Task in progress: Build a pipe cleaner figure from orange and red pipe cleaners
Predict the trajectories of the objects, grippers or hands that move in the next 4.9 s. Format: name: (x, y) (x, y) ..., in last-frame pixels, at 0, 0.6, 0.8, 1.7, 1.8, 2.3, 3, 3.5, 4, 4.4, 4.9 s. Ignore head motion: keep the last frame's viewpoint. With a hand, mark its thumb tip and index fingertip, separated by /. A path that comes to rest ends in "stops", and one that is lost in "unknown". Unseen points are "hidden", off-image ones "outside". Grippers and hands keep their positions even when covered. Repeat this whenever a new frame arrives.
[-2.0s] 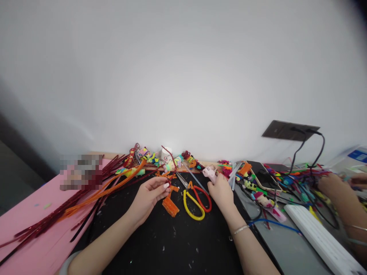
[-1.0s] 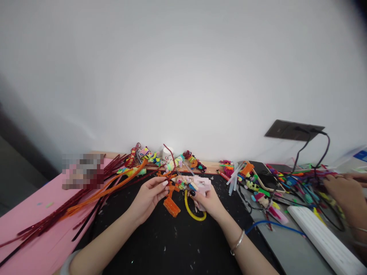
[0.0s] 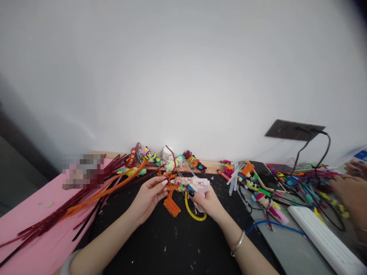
pink hot glue gun: (194, 184) (192, 187) (192, 187) (208, 176) (208, 177) (210, 180) stops
dark red pipe cleaner: (174, 162) (174, 162) (173, 162) (176, 163) (181, 164) (195, 177) (198, 189) (196, 197) (192, 205) (191, 209) (195, 211)
left hand: (168, 182)/(165, 179) (169, 182)/(165, 179) (169, 181)/(165, 179) (171, 184)/(168, 182) (173, 187)/(171, 186) (178, 200)/(178, 198) (175, 190)/(172, 186) (174, 188)/(171, 184) (175, 190)/(173, 184) stops
right hand: (189, 194)/(190, 192) (187, 197)/(185, 193) (188, 198)/(185, 194) (212, 185)/(215, 181) (212, 185)/(215, 177) (191, 186)/(194, 188) (187, 193)/(188, 196) (184, 198)/(184, 204) (181, 202)/(181, 209) stops

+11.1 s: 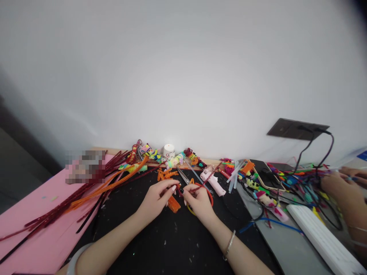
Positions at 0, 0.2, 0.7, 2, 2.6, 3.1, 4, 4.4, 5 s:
pink hot glue gun: (211, 179) (211, 179) (211, 179) (211, 179) (211, 179) (211, 179) (207, 174) (208, 175) (212, 166)
dark red pipe cleaner: (197, 189) (196, 188) (197, 190) (198, 191) (191, 175) (192, 175) (175, 162) (174, 161) (172, 160)
left hand: (175, 187)/(179, 184) (176, 188)/(180, 185) (177, 190)/(180, 184) (176, 191)/(178, 189) (176, 193)/(178, 188) (177, 194)/(177, 194) (175, 185)/(172, 183) (173, 183)/(171, 181) (172, 182)/(170, 180)
right hand: (181, 192)/(183, 198) (180, 191)/(182, 194) (179, 192)/(179, 193) (180, 196)/(179, 195) (182, 188)/(184, 190) (184, 186)/(188, 190) (207, 180)/(214, 169) (209, 182)/(215, 177) (209, 174)/(209, 168)

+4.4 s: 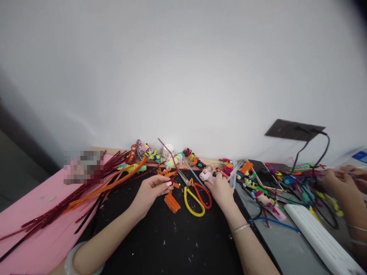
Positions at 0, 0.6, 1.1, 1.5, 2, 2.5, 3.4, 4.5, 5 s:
pink hot glue gun: (207, 175) (211, 166) (197, 179) stops
right hand: (208, 182)/(214, 177) (208, 174)/(208, 168) (191, 189)/(192, 186) (190, 189)/(192, 190) (191, 189)/(195, 194) stops

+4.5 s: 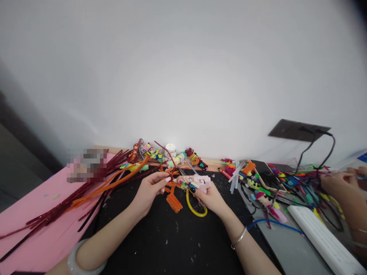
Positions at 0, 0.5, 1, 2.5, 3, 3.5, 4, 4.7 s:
pink hot glue gun: (197, 181) (198, 181) (198, 181) (210, 173) (213, 176) stops
dark red pipe cleaner: (172, 159) (172, 159) (174, 158) (173, 159) (191, 170) (200, 180) (202, 180) (200, 185)
left hand: (172, 179)/(170, 176) (172, 179)/(170, 177) (173, 180)/(171, 178) (172, 180)/(171, 177) (179, 196)/(181, 195) (178, 191)/(178, 190) (178, 188)/(177, 183) (176, 183)/(174, 182)
right hand: (192, 191)/(195, 194) (193, 191)/(195, 193) (195, 191)/(194, 190) (213, 182)/(217, 173) (195, 184)/(192, 180) (192, 187)/(192, 188) (191, 183)/(190, 184) (189, 187)/(187, 190)

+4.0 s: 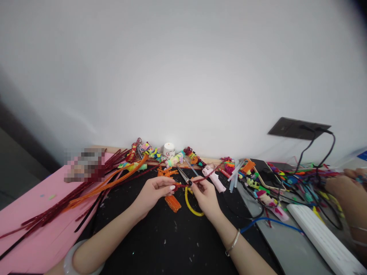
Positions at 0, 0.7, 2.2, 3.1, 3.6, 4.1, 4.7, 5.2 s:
dark red pipe cleaner: (201, 180) (199, 185) (196, 196) stops
right hand: (190, 182)/(189, 183) (188, 187)/(185, 190) (181, 193)/(178, 198) (180, 194)/(175, 196) stops

